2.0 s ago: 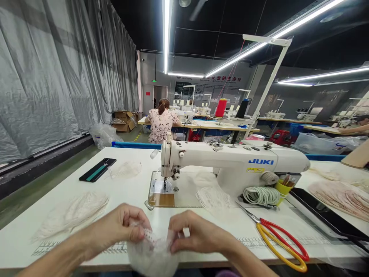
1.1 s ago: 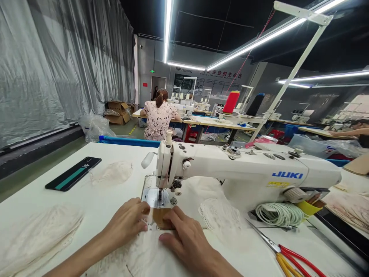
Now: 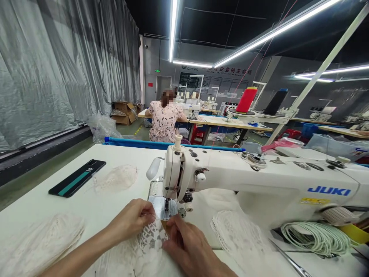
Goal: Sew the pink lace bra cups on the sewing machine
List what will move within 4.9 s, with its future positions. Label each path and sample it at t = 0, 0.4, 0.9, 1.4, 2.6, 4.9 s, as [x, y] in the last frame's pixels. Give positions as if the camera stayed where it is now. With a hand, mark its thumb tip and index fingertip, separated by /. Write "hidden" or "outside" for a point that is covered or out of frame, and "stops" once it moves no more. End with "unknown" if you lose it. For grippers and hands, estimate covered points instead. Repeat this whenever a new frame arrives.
pale pink lace bra cup: [141, 248] [135, 235] [130, 228] [129, 226] [141, 206] [299, 262]
left hand: [156, 216]/[152, 223] [153, 196]/[154, 204] [155, 224]/[163, 224] [157, 221]/[167, 218] [162, 219]/[167, 223] unknown
right hand: [172, 241]/[169, 231] [172, 239]/[165, 234] [176, 241]/[170, 237] [173, 244]/[171, 235] [167, 242]/[168, 226] outside

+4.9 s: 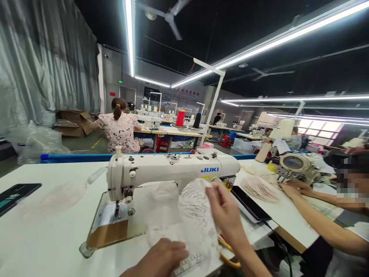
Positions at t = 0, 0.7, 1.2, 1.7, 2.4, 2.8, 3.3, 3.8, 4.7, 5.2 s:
pale pink lace bra cup: [197, 214] [180, 222] stops
pale pink lace bra cup: hidden [96, 254] [89, 274] outside outside outside outside outside [107, 246] [114, 236]
right hand: [207, 188]/[204, 193] [116, 227]/[115, 223] [96, 269]/[118, 257] outside outside outside outside outside [113, 241]/[117, 237] [115, 239]/[118, 230]

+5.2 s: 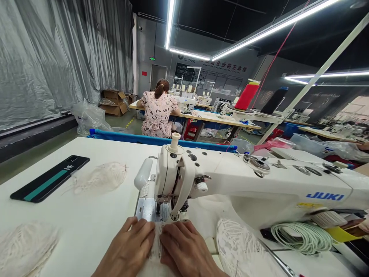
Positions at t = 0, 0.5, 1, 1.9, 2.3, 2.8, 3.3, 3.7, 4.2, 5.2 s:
pale pink lace bra cup: [157, 248] [156, 229] [160, 229] [159, 227] [159, 225] [158, 227] [159, 227] [157, 221] [154, 205] [154, 205]
left hand: [150, 239]/[158, 241] [152, 214]/[156, 223] [162, 258]/[156, 257] [155, 241]/[160, 240] [150, 246]/[152, 256] [151, 248]/[155, 256] [154, 250]/[160, 251] [159, 249]/[162, 241] [157, 225]/[161, 217] [156, 231]/[159, 220]
right hand: [158, 251]/[161, 241] [163, 237]/[162, 219] [162, 259]/[165, 261] [171, 243]/[164, 247] [168, 249]/[163, 253] [168, 252]/[161, 261] [167, 251]/[164, 261] outside/[161, 241] [154, 272]/[161, 214] [158, 271]/[162, 225]

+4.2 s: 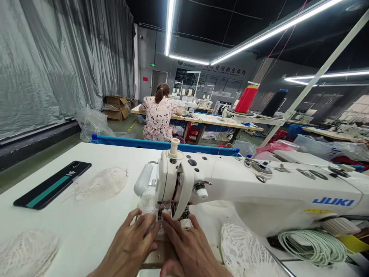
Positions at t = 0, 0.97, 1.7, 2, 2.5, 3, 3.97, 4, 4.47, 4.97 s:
pale pink lace bra cup: [155, 212] [155, 211] [139, 241] [111, 276] outside outside [120, 273] [120, 271] [122, 251] [131, 220]
left hand: [158, 232]/[163, 224] [157, 239]/[160, 227] outside unknown
right hand: outside/[162, 221] outside/[163, 232] outside/[155, 263] outside outside outside [159, 272]/outside [159, 271]/outside [156, 271]/[160, 268] [152, 266]/[159, 242]

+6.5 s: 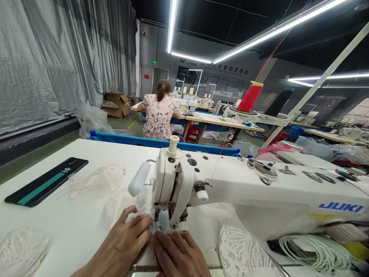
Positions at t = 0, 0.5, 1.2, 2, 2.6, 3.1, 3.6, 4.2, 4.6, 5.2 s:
pale pink lace bra cup: [130, 209] [128, 204] [102, 257] hidden hidden hidden hidden hidden hidden hidden
left hand: [150, 234]/[151, 237] [149, 223]/[155, 221] outside unknown
right hand: outside/[156, 242] outside/[156, 243] outside unknown

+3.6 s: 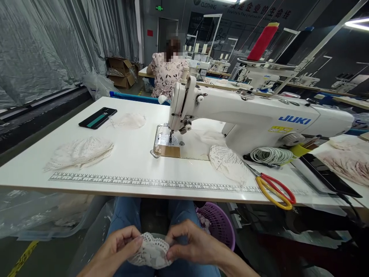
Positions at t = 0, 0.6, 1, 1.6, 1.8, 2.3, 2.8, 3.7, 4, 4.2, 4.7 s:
pale pink lace bra cup: [151, 251] [151, 250] [158, 248] [159, 244] [159, 245] [152, 224] [152, 155] [157, 144] [156, 137] [155, 138] [154, 134]
left hand: [145, 234]/[143, 251] [150, 236]/[152, 242] [158, 236]/[156, 245] [158, 239]/[156, 245] [159, 240]/[158, 247] [159, 225]/[152, 235] [167, 145]/[166, 147] unknown
right hand: [163, 262]/[163, 257] [168, 268]/[168, 259] [165, 256]/[171, 254] [162, 249]/[174, 245] [160, 248]/[167, 243] [158, 224]/[164, 227] [180, 148]/[176, 151] [173, 150]/[172, 149] stops

